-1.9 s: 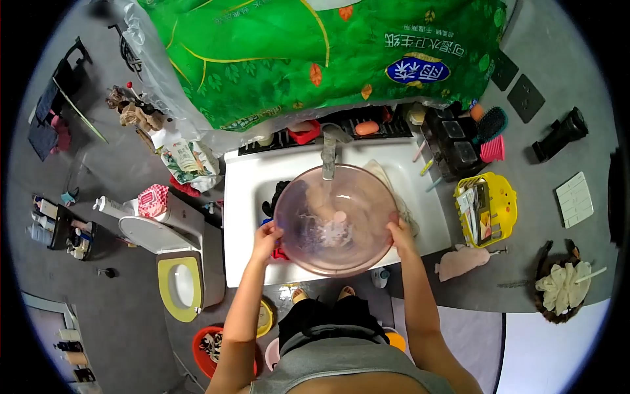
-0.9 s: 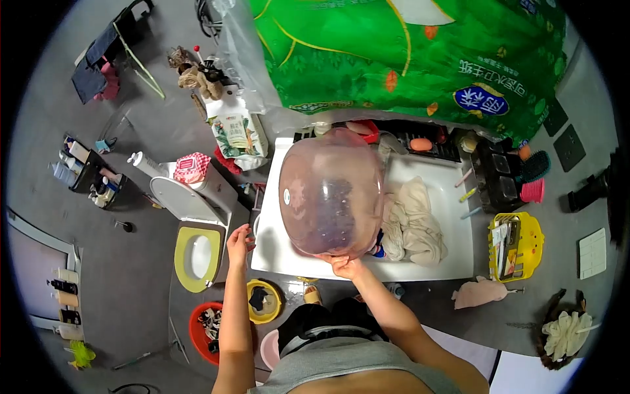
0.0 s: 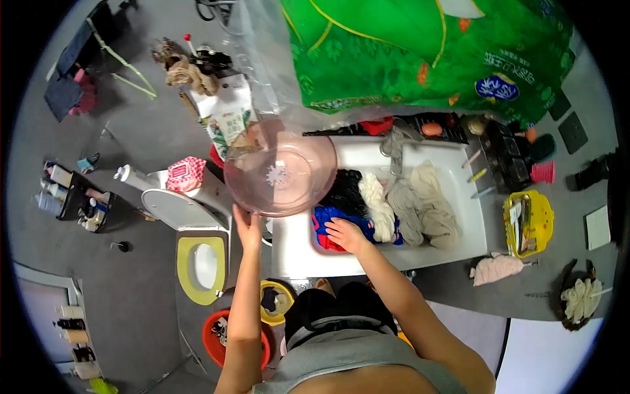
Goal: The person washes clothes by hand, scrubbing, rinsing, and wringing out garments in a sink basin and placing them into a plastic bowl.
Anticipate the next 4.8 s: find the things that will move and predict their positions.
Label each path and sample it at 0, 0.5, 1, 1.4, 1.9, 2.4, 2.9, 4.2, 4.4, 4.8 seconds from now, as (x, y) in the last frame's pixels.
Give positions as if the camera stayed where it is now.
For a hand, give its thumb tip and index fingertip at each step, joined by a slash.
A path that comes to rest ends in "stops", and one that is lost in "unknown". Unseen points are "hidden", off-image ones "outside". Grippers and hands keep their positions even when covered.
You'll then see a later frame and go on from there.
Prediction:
small cream-white garment: (378, 207) (375, 200) (389, 196) (389, 202) (397, 194) (390, 202) stops
left hand: (256, 213)/(236, 204) (357, 236)/(360, 231) (388, 200)/(379, 205) (379, 202)/(372, 198) (394, 213)/(392, 211) (383, 197)/(385, 194) (405, 205)/(402, 203) (379, 200)/(372, 190) (388, 202)/(387, 188) (412, 205)/(405, 203)
right hand: (337, 219)/(331, 219) (381, 211)/(383, 202) (395, 213)/(396, 205) (400, 210)/(395, 211) (399, 186)/(391, 184) (398, 212)/(395, 213) (393, 193)/(381, 194) (392, 216)/(392, 221) (403, 197)/(389, 206) (388, 195)/(376, 198)

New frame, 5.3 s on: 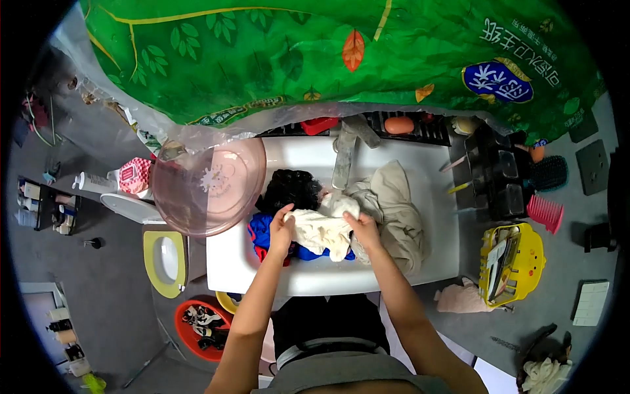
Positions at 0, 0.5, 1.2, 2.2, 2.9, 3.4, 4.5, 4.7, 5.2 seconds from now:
small cream-white garment: (323, 230) (326, 230) (332, 234) (335, 228) (342, 231) (326, 223) (335, 234) (329, 228) (326, 224)
left hand: (293, 218)/(294, 207) (302, 225)/(293, 206) (320, 216)/(329, 216) (306, 198)/(309, 191) (333, 217)/(330, 221) (346, 245)/(342, 239) (323, 205)/(332, 206) (325, 202)/(335, 201) (351, 226)/(340, 219)
right hand: (345, 216)/(344, 216) (339, 233)/(362, 220) (358, 216)/(337, 212) (360, 202)/(360, 201) (359, 202)/(351, 199) (342, 205)/(329, 206) (332, 212)/(339, 201) (325, 231)/(325, 219) (342, 207)/(328, 207)

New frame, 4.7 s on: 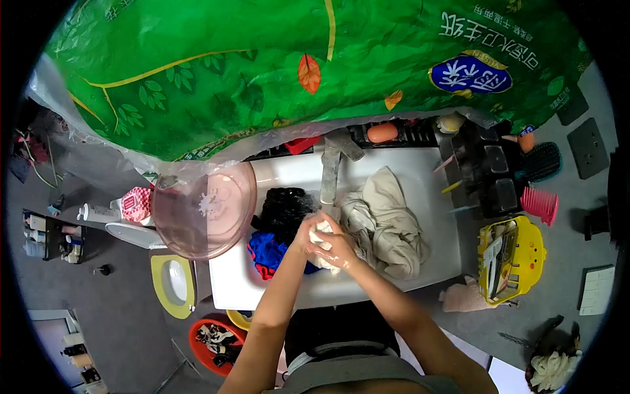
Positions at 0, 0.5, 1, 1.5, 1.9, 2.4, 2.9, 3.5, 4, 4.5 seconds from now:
left hand: (318, 217)/(328, 214) (343, 238)/(331, 232) (342, 245)/(328, 235) (308, 213)/(324, 216) (322, 229)/(318, 216) (336, 226)/(321, 213) (337, 239)/(332, 234) (286, 235)/(276, 228) (320, 241)/(313, 224) (323, 227)/(313, 222)
right hand: (318, 245)/(317, 234) (335, 220)/(321, 220) (327, 213)/(312, 216) (330, 218)/(334, 207) (338, 230)/(335, 236) (335, 222)/(326, 220) (333, 227)/(324, 229) (353, 226)/(351, 230) (325, 242)/(330, 222) (329, 229)/(330, 223)

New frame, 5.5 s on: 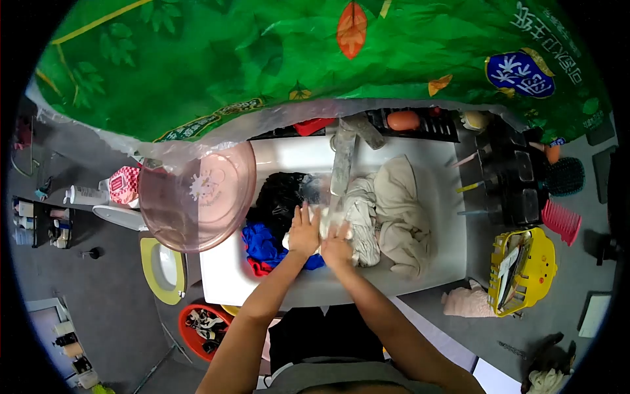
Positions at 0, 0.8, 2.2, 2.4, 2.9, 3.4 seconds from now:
left hand: (316, 228)/(317, 208) (281, 232)/(280, 226) (320, 214)/(320, 212) (349, 234)/(346, 236) (323, 242)/(316, 223) (325, 219)/(318, 210)
right hand: (326, 242)/(335, 224) (352, 233)/(355, 217) (343, 219)/(339, 217) (344, 216)/(333, 216) (333, 233)/(344, 219) (333, 218)/(341, 213)

